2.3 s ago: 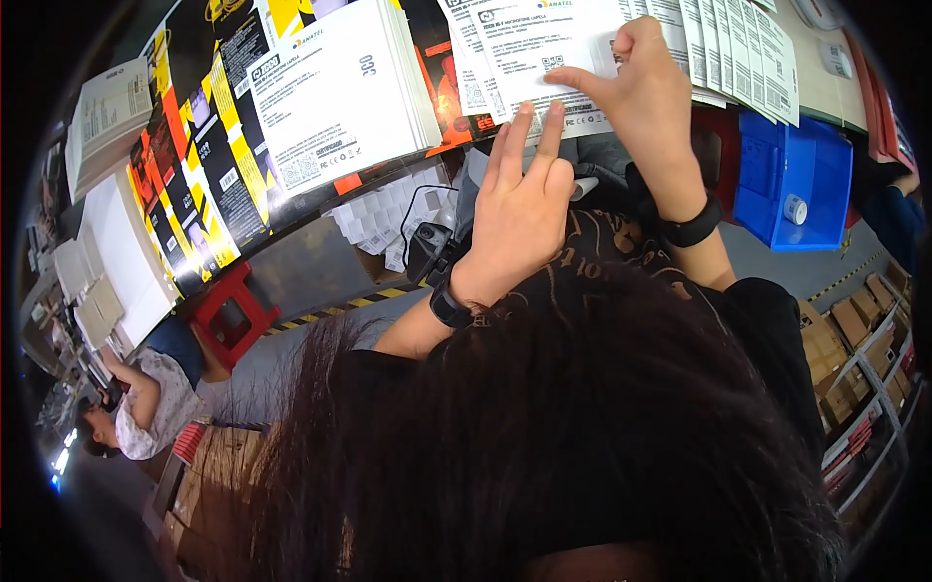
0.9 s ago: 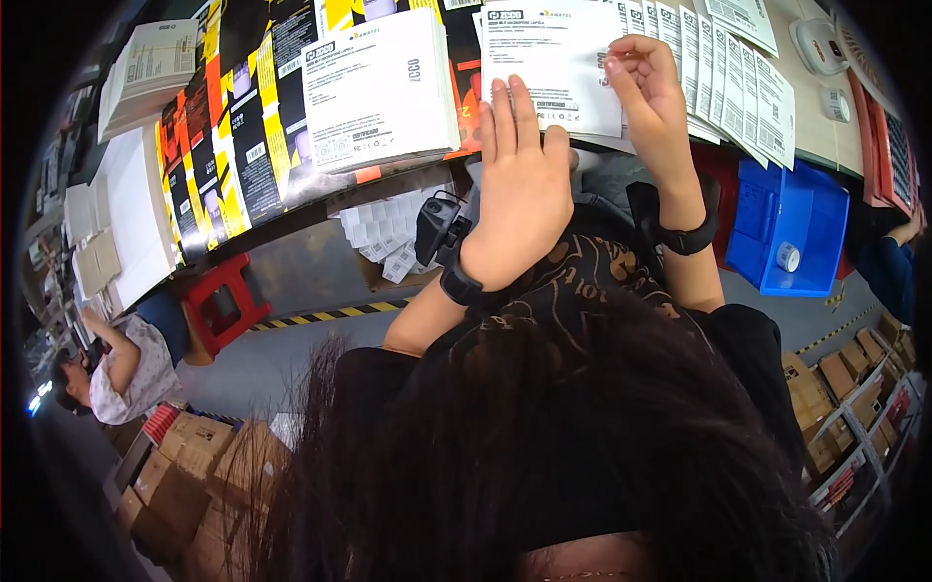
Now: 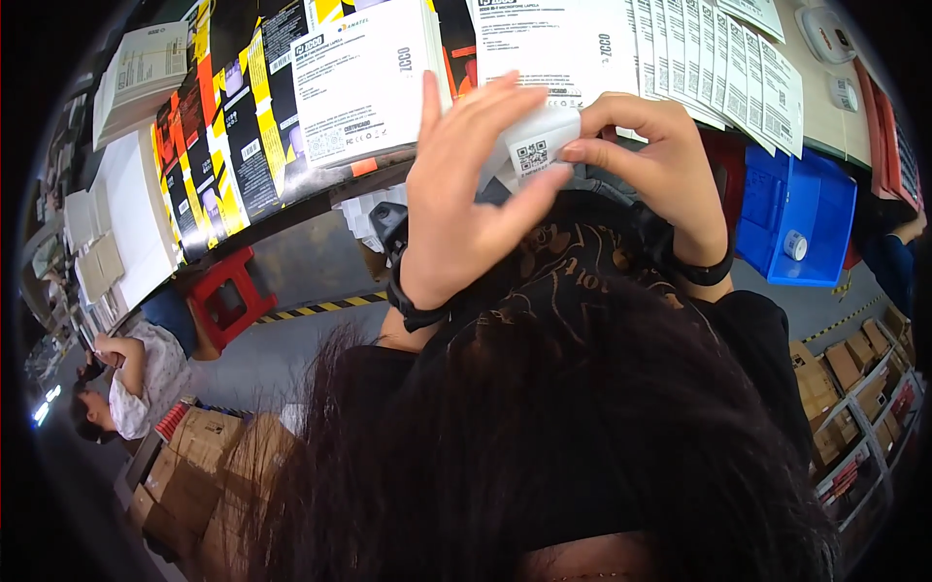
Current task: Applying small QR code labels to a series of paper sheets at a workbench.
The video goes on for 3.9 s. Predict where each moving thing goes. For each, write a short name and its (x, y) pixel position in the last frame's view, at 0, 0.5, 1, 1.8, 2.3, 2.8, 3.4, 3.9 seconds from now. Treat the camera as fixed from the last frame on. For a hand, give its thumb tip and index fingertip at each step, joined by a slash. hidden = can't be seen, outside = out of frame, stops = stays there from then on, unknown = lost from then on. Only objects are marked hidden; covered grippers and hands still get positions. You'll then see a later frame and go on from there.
white backing strip of QR labels: (530, 148) (536, 171) (569, 140) hidden hidden (443, 168) (594, 155) (520, 148)
white printed sheet: (556, 41) (556, 41) (556, 41) (556, 41) (556, 41) (565, 63) hidden hidden
white printed sheet: (364, 83) (364, 83) (364, 83) (364, 83) (364, 83) (364, 83) (553, 66) (566, 76)
small QR code label: (539, 154) (574, 110) (629, 56) (565, 69) (563, 72) (566, 68) hidden hidden
left hand: (528, 146)/(525, 100) (558, 151)/(537, 158) (553, 151)/(532, 154) (554, 170)/(544, 170) (552, 169)/(545, 170) (435, 167)/(420, 175) (582, 148)/(568, 148) (517, 112)/(519, 80)
right hand: (569, 159)/(571, 142) (599, 108)/(600, 97) (652, 55)/(649, 44) (586, 57)/(588, 53) (579, 66)/(596, 56) (590, 47)/(615, 46) (619, 53)/(620, 34) (572, 158)/(571, 140)

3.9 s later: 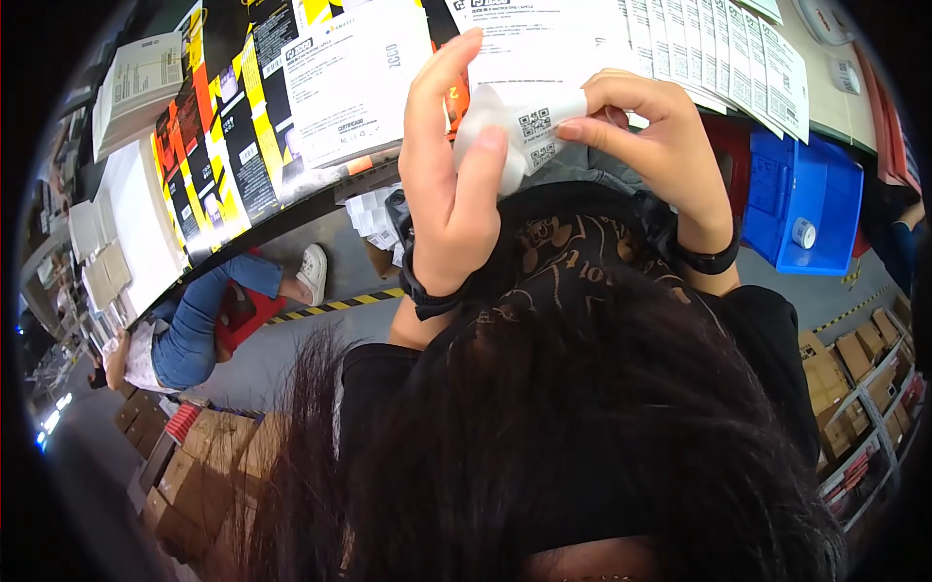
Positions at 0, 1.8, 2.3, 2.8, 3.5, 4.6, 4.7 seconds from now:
white backing strip of QR labels: (510, 134) hidden hidden (553, 195) hidden (543, 126) (543, 126)
white printed sheet: (355, 80) (355, 80) (355, 80) (355, 80) (536, 54) (560, 58) (560, 58)
small QR code label: (542, 122) (566, 73) (563, 71) (557, 68) hidden hidden hidden
right hand: (565, 143)/(564, 126) (596, 72)/(594, 65) (587, 73)/(592, 61) (612, 50)/(618, 35) (596, 58)/outside (571, 114)/(571, 102) (573, 110)/(573, 99)

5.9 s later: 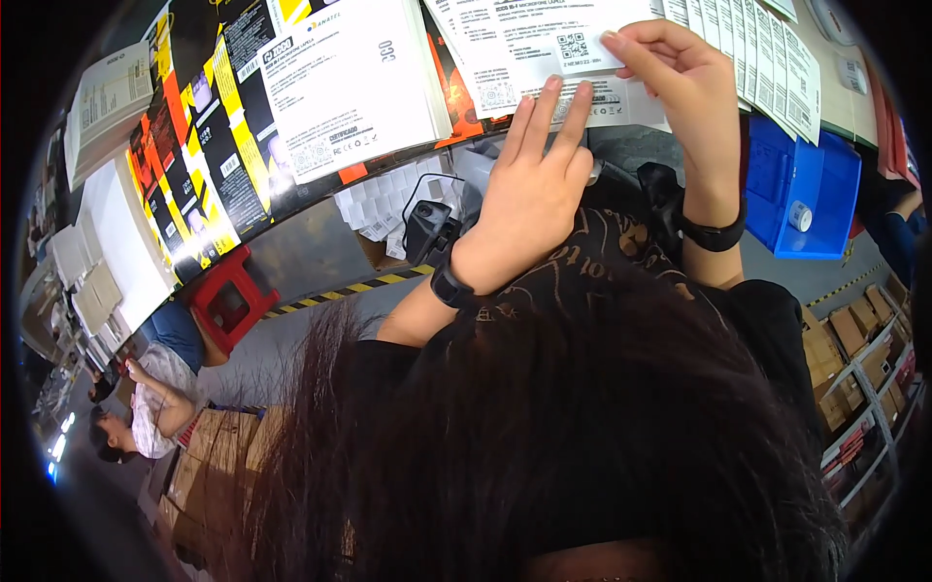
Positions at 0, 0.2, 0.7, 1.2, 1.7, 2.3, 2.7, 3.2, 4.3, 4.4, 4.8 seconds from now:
white backing strip of QR labels: (594, 172) (595, 171) (591, 171) (523, 161) (442, 156) (595, 127) (542, 132) (536, 141) hidden hidden hidden
white printed sheet: (344, 86) (344, 86) (344, 86) (344, 86) (381, 74) (581, 53) stops
small QR code label: hidden hidden hidden hidden hidden hidden (551, 153) (555, 131) (584, 56) stops
left hand: (577, 174)/(567, 169) (580, 173)/(569, 166) (573, 174)/(566, 165) (569, 172)/(564, 162) (402, 159)/(401, 155) (566, 151)/(558, 143) (511, 129)/(522, 58) (557, 138)/(550, 128) unknown
right hand: (619, 47)/(618, 39) (611, 56)/(612, 47) (608, 58)/(608, 50) (572, 49)/(630, 46) (624, 35)/(635, 34) (634, 96)/(633, 72) (576, 157)/(584, 143) (594, 129)/(592, 113) (612, 55)/(611, 45) (608, 54)/(609, 45) (604, 50)/(612, 49)

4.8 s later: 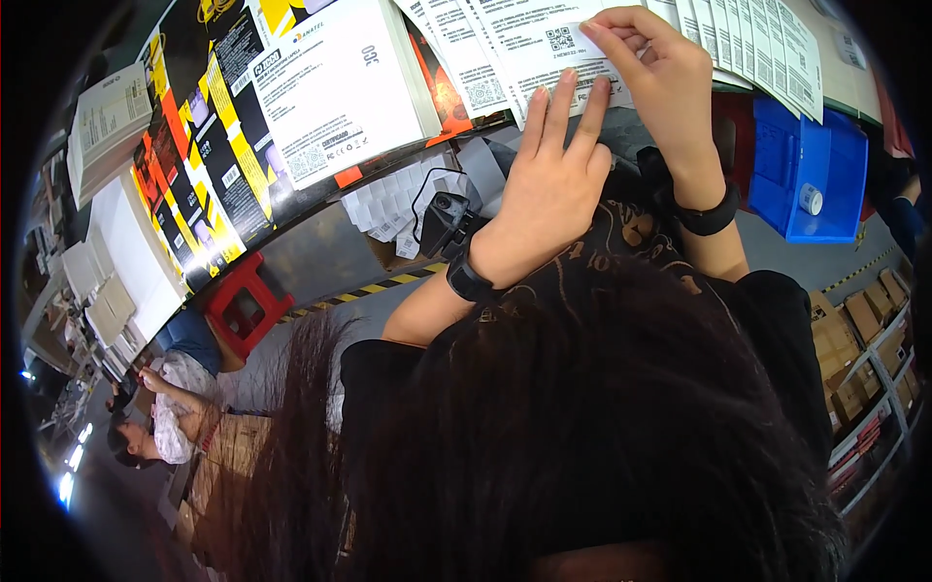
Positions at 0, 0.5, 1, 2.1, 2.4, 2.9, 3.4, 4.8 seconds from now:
white backing strip of QR labels: hidden hidden hidden (528, 127) (538, 140) (601, 179) hidden hidden
white printed sheet: (335, 92) (335, 92) (395, 65) (565, 38) stops
small QR code label: hidden hidden hidden hidden (552, 112) (581, 31) (569, 44) (564, 41)
left hand: (591, 172)/(580, 162) (593, 175)/(582, 168) (436, 143)/(426, 151) (550, 138)/(532, 112) (549, 133)/(527, 136) (578, 176)/(569, 176) (576, 172)/(570, 168) (581, 171)/(570, 161)
right hand: (587, 34)/(597, 32) (581, 31)/(593, 22) (594, 24)/(600, 17) (569, 137)/(568, 115) (583, 100)/(575, 76) (619, 35)/(617, 24) (601, 46)/(598, 34) (576, 27)/(614, 13)

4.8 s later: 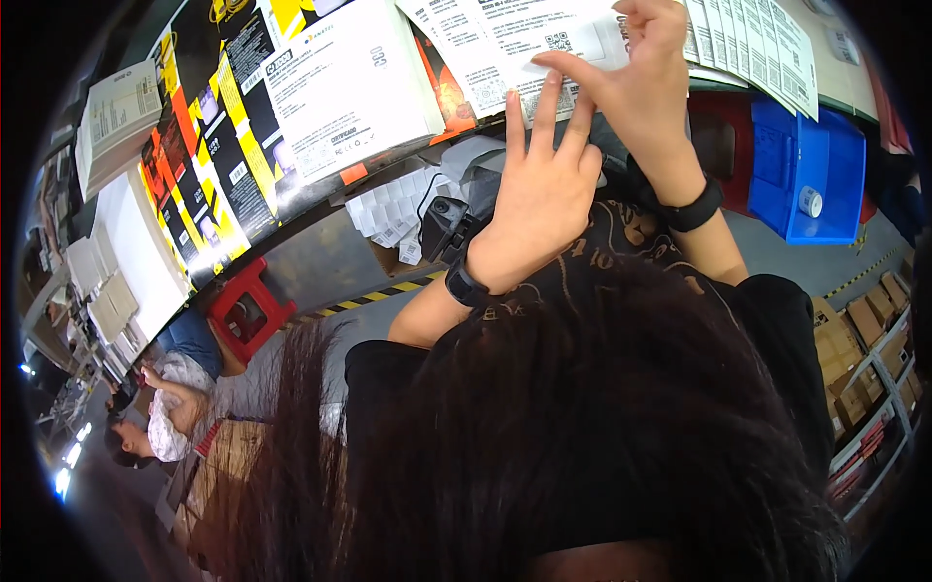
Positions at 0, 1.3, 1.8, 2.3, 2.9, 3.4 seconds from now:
white backing strip of QR labels: hidden (571, 156) (517, 126) (534, 142) (589, 151) (588, 151)
white printed sheet: (345, 92) (525, 46) stops
small QR code label: hidden hidden (528, 139) (541, 106) (540, 46) (538, 49)
left hand: (582, 172)/(572, 162) (546, 153)/(532, 153) (478, 120)/(456, 78) (525, 138)/(508, 145) (569, 161)/(559, 157) (568, 163)/(559, 155)
right hand: (575, 32)/(611, 17) (588, 62)/(584, 37) (554, 147)/(555, 128) (580, 92)/(579, 79) (571, 43)/(571, 37) (557, 62)/(582, 39)

